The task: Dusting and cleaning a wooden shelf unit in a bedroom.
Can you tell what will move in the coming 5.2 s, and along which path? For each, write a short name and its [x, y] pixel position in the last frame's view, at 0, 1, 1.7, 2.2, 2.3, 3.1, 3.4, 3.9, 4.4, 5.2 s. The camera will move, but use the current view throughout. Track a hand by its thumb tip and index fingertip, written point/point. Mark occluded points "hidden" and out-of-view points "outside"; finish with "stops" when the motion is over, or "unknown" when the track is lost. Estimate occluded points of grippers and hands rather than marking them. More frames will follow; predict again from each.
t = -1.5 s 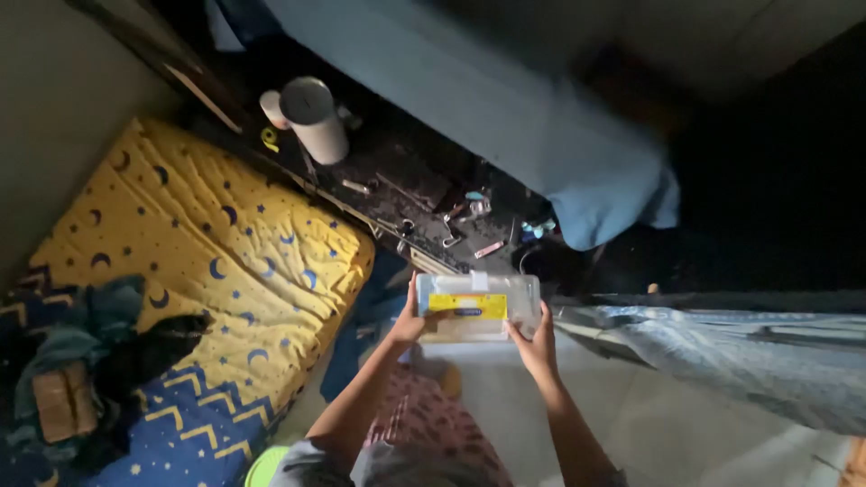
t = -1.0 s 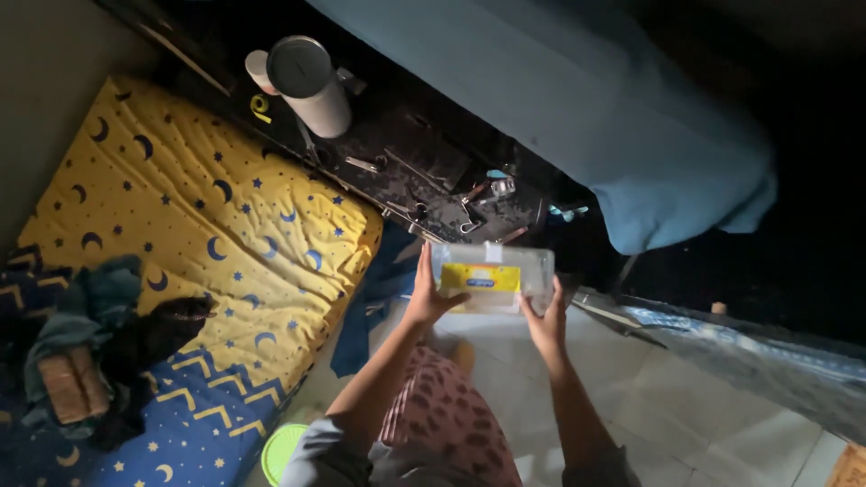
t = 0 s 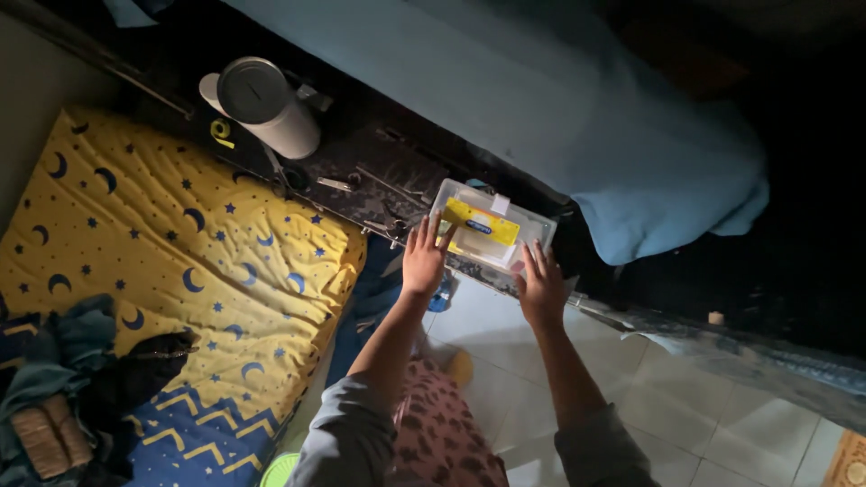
clear plastic box with yellow label: [490, 230] [456, 267] stops
left hand: [440, 247]/[454, 221] [432, 323]/[438, 285] [414, 402]/[412, 362] [411, 434]/[412, 409] [407, 440]/[408, 415] unknown
right hand: [513, 273]/[524, 241] [518, 322]/[519, 302] [569, 410]/[580, 383] [629, 454]/[668, 428] [653, 473]/[692, 449] unknown

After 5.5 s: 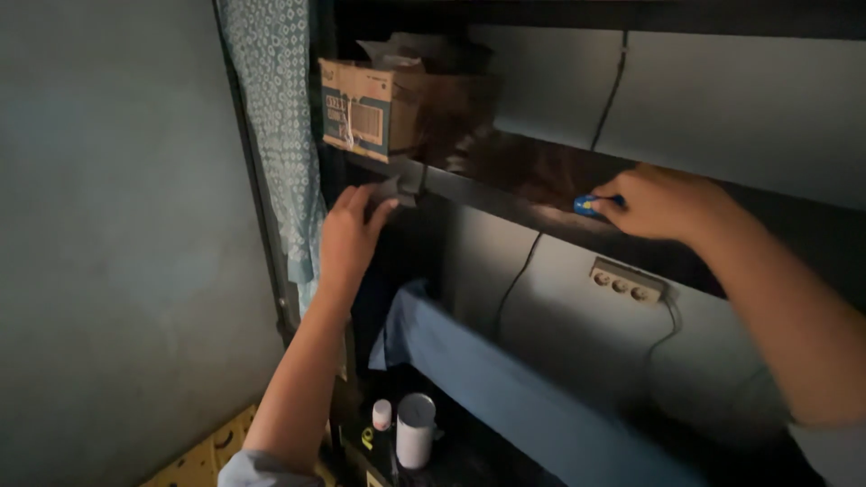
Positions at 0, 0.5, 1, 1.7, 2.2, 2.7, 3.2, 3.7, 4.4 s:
brown feather duster with blue handle: [511, 169] [469, 304] [560, 154] [598, 170] [684, 105] [601, 154] [732, 128] [612, 130] [824, 180]
small grey rag: [399, 187] [367, 216] [441, 180] [536, 113] [534, 103] [537, 103] [537, 120] [539, 107] [651, 157]
left hand: [394, 203]/[376, 190] [364, 222]/[344, 217] [430, 192]/[409, 180] [529, 135]/[510, 121] [524, 132]/[506, 123] [522, 126]/[505, 118] [529, 137]/[509, 129] [526, 122]/[509, 116] [639, 173]/[633, 155]
right hand: [600, 208]/[598, 201] [579, 312]/[559, 294] [682, 204]/[685, 189] [699, 202]/[677, 196] [749, 173]/[769, 135] [693, 193]/[684, 193] [830, 163]/[842, 171] [674, 191]/[673, 189] outside

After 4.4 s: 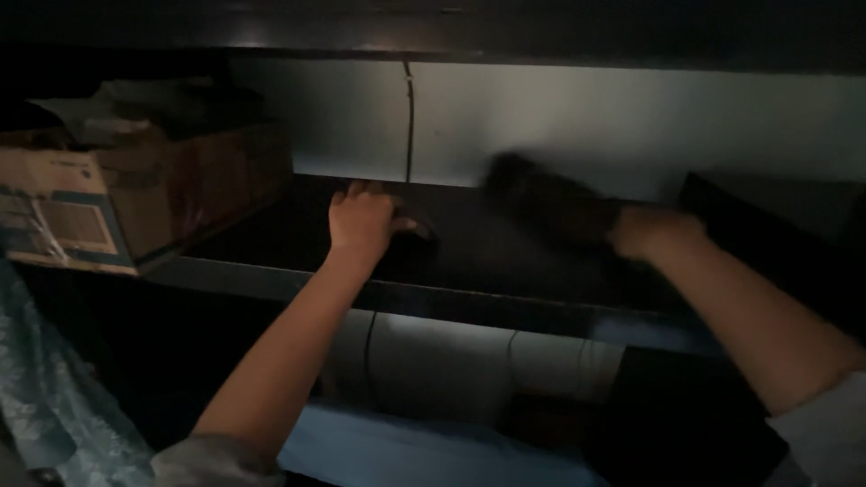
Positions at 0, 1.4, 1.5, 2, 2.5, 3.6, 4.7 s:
brown feather duster with blue handle: [558, 206] [811, 253] [804, 252] [714, 194] [762, 168] outside outside
small grey rag: [406, 223] [408, 200] [408, 200] [408, 200] [408, 200] hidden hidden
left hand: [410, 224]/[400, 205] [576, 244]/[552, 218] [574, 246]/[552, 218] [573, 250]/[553, 224] [587, 253]/[557, 242] [587, 255]/[574, 231] outside
right hand: [615, 237]/[629, 237] outside outside [773, 223]/[789, 225] outside outside outside

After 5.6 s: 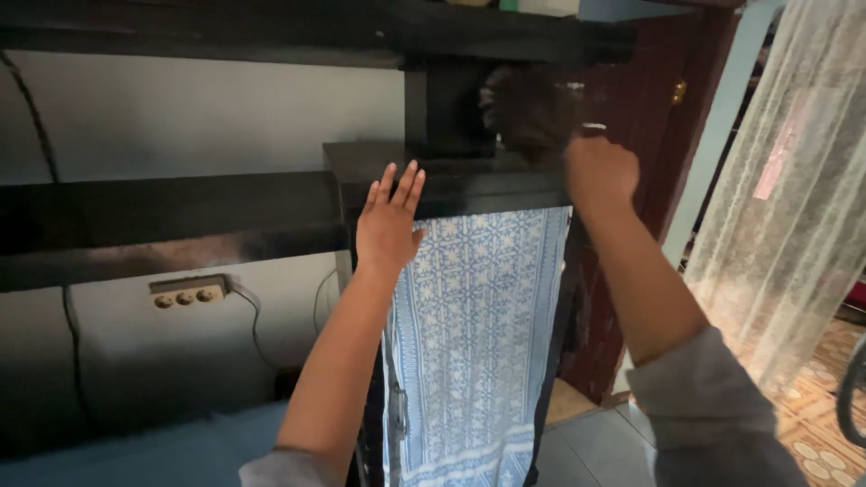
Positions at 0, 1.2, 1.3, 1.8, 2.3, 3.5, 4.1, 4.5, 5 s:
brown feather duster with blue handle: [534, 115] [588, 176] [591, 168] [672, 232] [787, 291] [750, 410] [574, 433] [635, 439] [669, 483]
left hand: [422, 231]/[419, 168] [415, 233]/[417, 176] [415, 233]/[410, 178] [447, 278]/[453, 232] [513, 339]/[531, 307] [570, 433]/[588, 418] [534, 425]/[530, 427] [540, 429]/[542, 426] [549, 437]/[549, 435]
right hand: [577, 158]/[581, 157] [653, 207]/[673, 198] [687, 214]/[709, 210] [735, 289]/[738, 285] [770, 383]/[779, 381] outside outside outside outside

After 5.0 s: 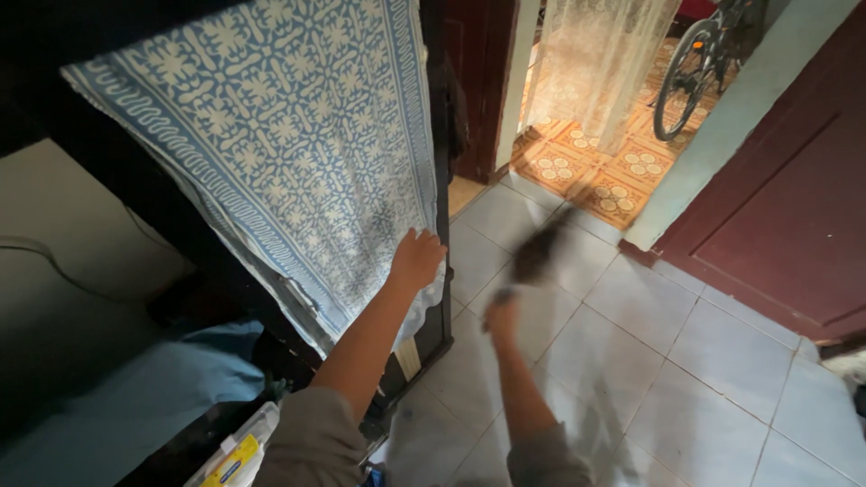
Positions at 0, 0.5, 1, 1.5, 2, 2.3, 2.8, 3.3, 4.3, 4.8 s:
brown feather duster with blue handle: [539, 250] [501, 251] [444, 249] [481, 236] [520, 151] [499, 50] outside outside outside outside
left hand: [437, 258]/[437, 255] [420, 273]/[424, 270] [415, 271]/[416, 271] [413, 265]/[417, 263] [426, 206]/[432, 193] [384, 116]/[404, 98] [355, 8]/outside outside outside outside
right hand: [494, 296]/[494, 300] [523, 308]/[525, 302] [465, 299]/[466, 299] [507, 288]/[510, 271] [551, 240]/[562, 228] [538, 170]/[557, 151] [528, 92]/[549, 69] [530, 64]/[542, 45] [492, 23]/[491, 5] [436, 7]/outside

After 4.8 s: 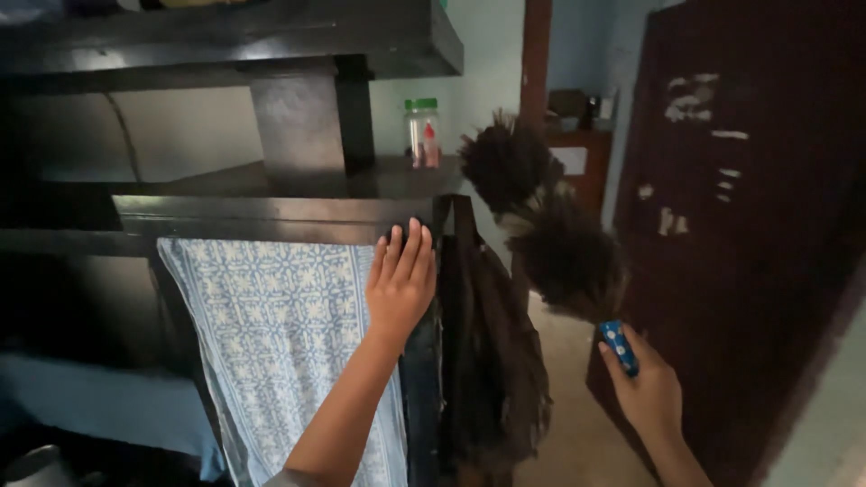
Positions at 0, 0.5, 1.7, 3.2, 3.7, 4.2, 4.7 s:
brown feather duster with blue handle: [555, 237] [522, 201] [456, 166] [465, 133] [430, 151] [363, 171] [413, 138]
clear jar with green lid: [422, 134] [422, 134] [422, 134] [369, 157] [376, 165] [382, 162] [418, 147]
left hand: [427, 248]/[423, 227] [437, 225]/[439, 209] [394, 156]/[384, 138] [358, 149]/[293, 128] [362, 159]/[298, 137] [370, 166]/[304, 138] [401, 158]/[350, 121]
right hand: [603, 344]/[622, 324] [558, 297]/[570, 281] [521, 206]/[521, 194] [521, 143]/[519, 134] [491, 156]/[478, 140] [399, 164]/[411, 172] [455, 149]/[462, 157]

